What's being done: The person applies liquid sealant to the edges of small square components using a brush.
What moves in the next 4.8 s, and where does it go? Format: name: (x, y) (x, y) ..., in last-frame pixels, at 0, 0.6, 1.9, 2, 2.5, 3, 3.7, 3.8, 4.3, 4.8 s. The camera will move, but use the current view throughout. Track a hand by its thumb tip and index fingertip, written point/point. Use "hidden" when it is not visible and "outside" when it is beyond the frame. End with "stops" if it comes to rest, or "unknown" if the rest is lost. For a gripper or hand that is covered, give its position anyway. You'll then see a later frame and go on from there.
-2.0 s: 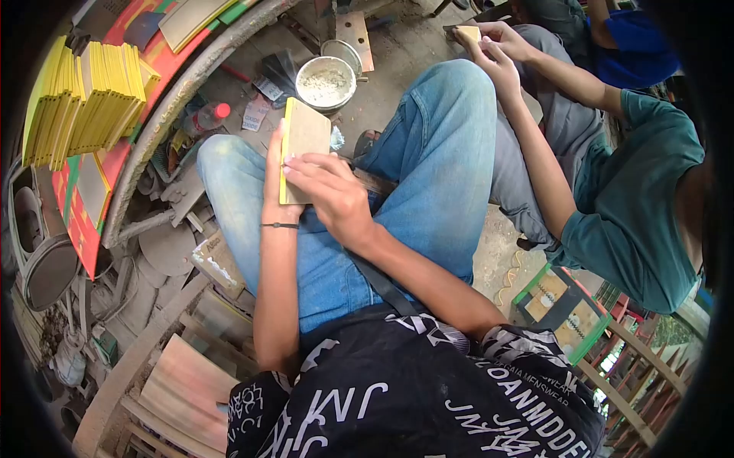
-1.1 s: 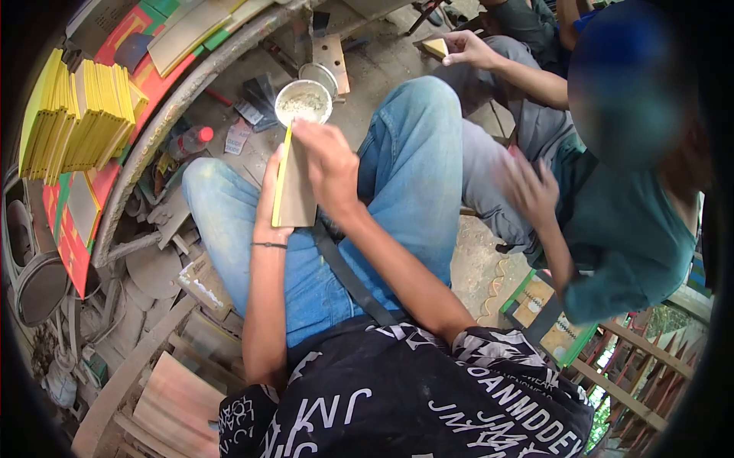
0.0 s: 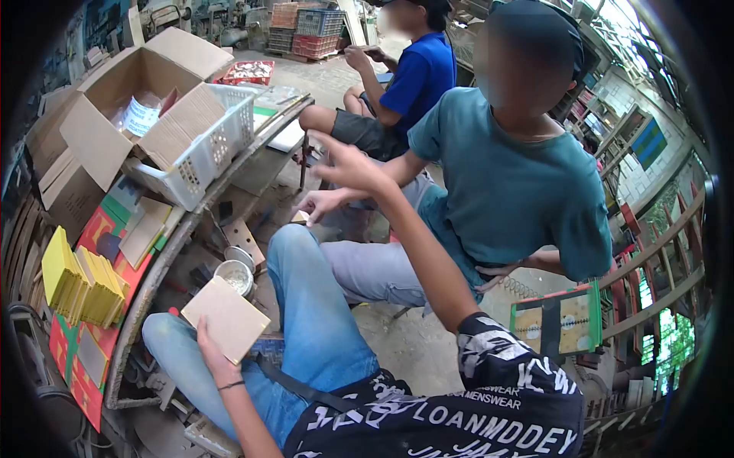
yellow-edged square board: (226, 318) (218, 325) (229, 302) (228, 302) (212, 237) (212, 244) (214, 250) (214, 250) (213, 249) (220, 250)
brown sandpaper piece: hidden hidden (239, 226) (234, 226) (235, 218) (235, 211) (241, 210) (240, 210) (242, 210) (248, 224)
left hand: (201, 317)/(213, 306) (191, 325)/(204, 315) (204, 298)/(218, 292) (202, 298)/(217, 291) (190, 231)/(201, 230) (216, 234)/(242, 234) (222, 233)/(244, 234) (218, 233)/(244, 235) (219, 234)/(241, 236) (228, 241)/(239, 239)
right hand: (313, 174)/(309, 137) (265, 219)/(273, 219) (245, 234)/(248, 226) (238, 234)/(241, 227) (228, 231)/(227, 225) (239, 218)/(236, 212) (243, 216)/(243, 210) (243, 216)/(243, 210) (244, 216)/(244, 209) (254, 228)/(253, 225)

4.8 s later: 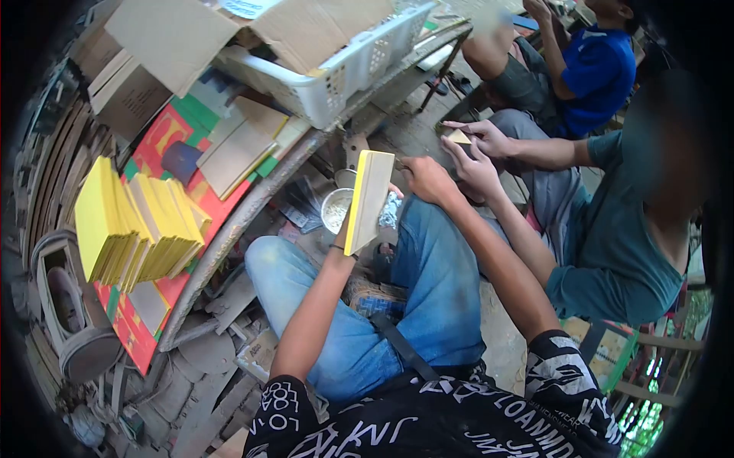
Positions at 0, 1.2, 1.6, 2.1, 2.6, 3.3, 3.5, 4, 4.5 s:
yellow-edged square board: (368, 202) (351, 221) (354, 204) (339, 193) (313, 201) (307, 235) (303, 238) (307, 220) (237, 250)
brown sandpaper piece: (399, 164) (407, 163) (408, 164) (410, 164) (411, 163) (412, 162) (413, 162) stops
crumpled blue-white sandpaper: (390, 210) hidden hidden hidden hidden (340, 231) (329, 229) (296, 239) (254, 251)
left hand: (385, 194)/(397, 192) (333, 215)/(346, 217) (323, 213)/(328, 201) (329, 217)/(320, 200) (315, 220)/(323, 208) (308, 226)/(325, 207) (317, 228)/(313, 209) (280, 228)/(293, 216) (230, 266)/(239, 252)
right hand: (407, 172)/(403, 166) (412, 175)/(407, 162) (412, 172)/(407, 165) (412, 171)/(416, 169) (416, 168)/(412, 165) (415, 169)/(413, 167) (416, 167)/(417, 167) stops

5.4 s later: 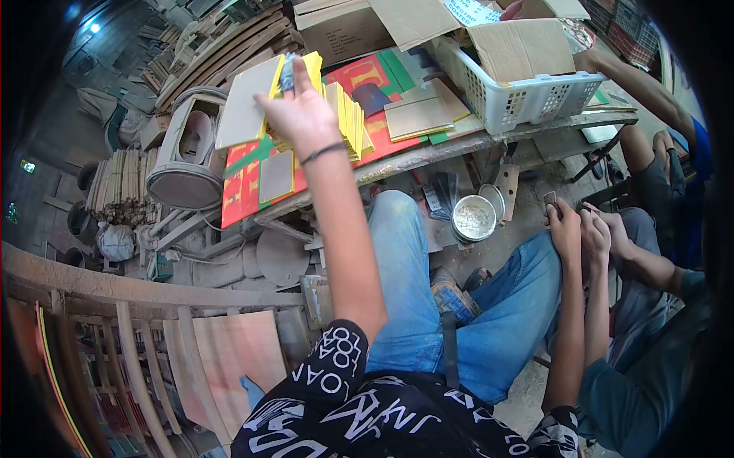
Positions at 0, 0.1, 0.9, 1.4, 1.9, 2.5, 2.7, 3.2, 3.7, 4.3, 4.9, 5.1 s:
yellow-edged square board: (251, 103) (255, 94) (284, 77) stops
yellow-edged square board: (276, 176) (276, 176) (276, 176) (276, 176) (276, 176) (276, 173) (273, 176) (277, 175) (267, 169) (265, 173) (257, 171) (255, 166)
crumpled blue-white sandpaper: (288, 72) (297, 63) (321, 39) (333, 38) (246, 205) (249, 196) (250, 194) (251, 188) (232, 178) (212, 176) (221, 166) (222, 164)
left hand: (252, 94)/(281, 74) (263, 81)/(287, 67) (297, 56)/(314, 44) (309, 51)/(322, 42) (281, 195)/(247, 193) (293, 183)/(270, 177) (285, 184)/(258, 172) (287, 186)/(258, 174) (263, 172)/(238, 160) (244, 165)/(219, 159) (257, 158)/(232, 156) (263, 155)/(235, 152)
right hand: (551, 206)/(551, 209) (550, 205)/(552, 209) (551, 204)/(552, 210) (551, 205)/(553, 210) (553, 205)/(551, 181) (551, 211)/(550, 188) (552, 212)/(551, 192) stops

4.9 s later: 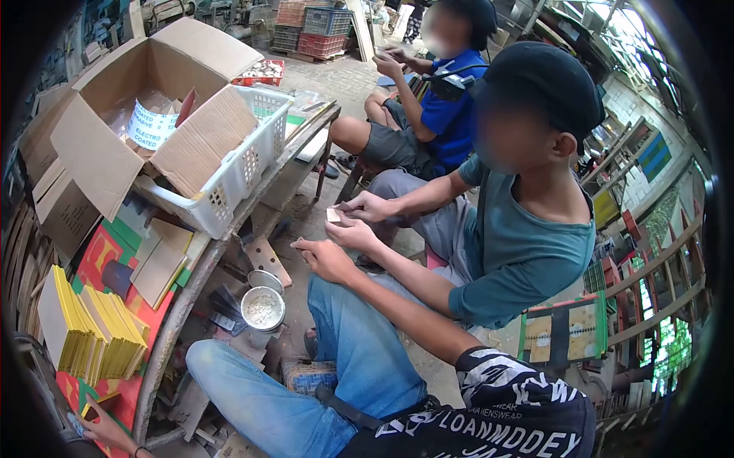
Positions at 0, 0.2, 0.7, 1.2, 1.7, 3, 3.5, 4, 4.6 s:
yellow-edged square board: (97, 410) (93, 407) (96, 409) (100, 413) hidden (266, 313) (265, 315) (267, 314) (260, 323)
brown sandpaper piece: (297, 244) (300, 243) (300, 243) (301, 241) (296, 237) (290, 267) (303, 263) (289, 268) (260, 308)
crumpled blue-white sandpaper: (76, 424) (75, 422) hidden hidden hidden (221, 332) hidden hidden hidden
left hand: (88, 398)/(74, 409) (89, 393)/(72, 403) (94, 394)/(79, 415) (99, 395)/(84, 423) (137, 421)/(112, 396) (218, 337)/(242, 303) (250, 329)/(249, 308) (271, 327)/(247, 294) (275, 327)/(255, 301)
right hand: (306, 255)/(295, 246) (308, 254)/(296, 245) (308, 254)/(298, 246) (309, 254)/(299, 241) (311, 251)/(300, 232) (286, 284)/(283, 288) (293, 279)/(289, 273) (295, 278)/(292, 252) (273, 317)/(258, 301)

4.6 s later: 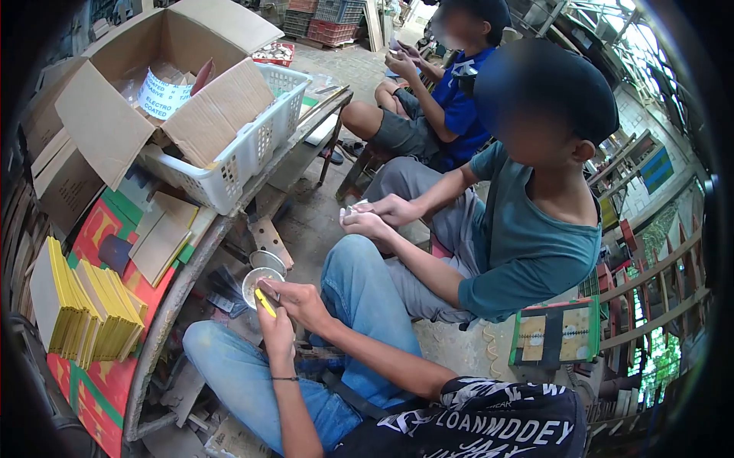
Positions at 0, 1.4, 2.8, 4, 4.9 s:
brown sandpaper piece: (267, 287) (264, 296) (263, 293) (276, 274) (300, 217)
left hand: (281, 309)/(261, 281) (275, 308)/(262, 286) (273, 312)/(258, 286) (273, 302)/(259, 283) (242, 297)/(233, 280)
right hand: (280, 298)/(266, 280) (280, 306)/(263, 291) (276, 303)/(261, 289) (284, 286)/(271, 271) (300, 222)/(291, 207)

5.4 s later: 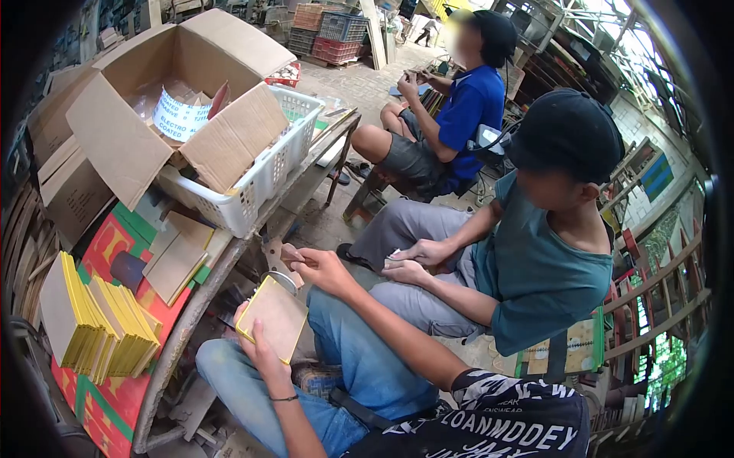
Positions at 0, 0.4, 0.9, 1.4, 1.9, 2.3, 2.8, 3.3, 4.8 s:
yellow-edged square board: (272, 318) (279, 314) (285, 312) (284, 313) (289, 316) (295, 314) (302, 308) (296, 311) (299, 313)
brown sandpaper piece: (291, 255) (309, 246) (307, 246) (308, 241) (308, 242) (315, 240) (319, 242) (319, 244) hidden
left hand: (258, 322)/(246, 305) (267, 318)/(254, 304) (271, 315)/(259, 302) (270, 316)/(259, 300) (261, 313)/(263, 305) (268, 313)/(268, 307) (296, 319)/(293, 305) (254, 314)/(288, 291) (249, 326)/(268, 309)
right hand: (297, 267)/(292, 258) (313, 259)/(302, 244) (309, 255)/(301, 239) (313, 248)/(303, 232) (313, 253)/(304, 237) (319, 253)/(312, 240) (325, 255)/(320, 241) (324, 254)/(315, 240) (282, 343)/(270, 330)

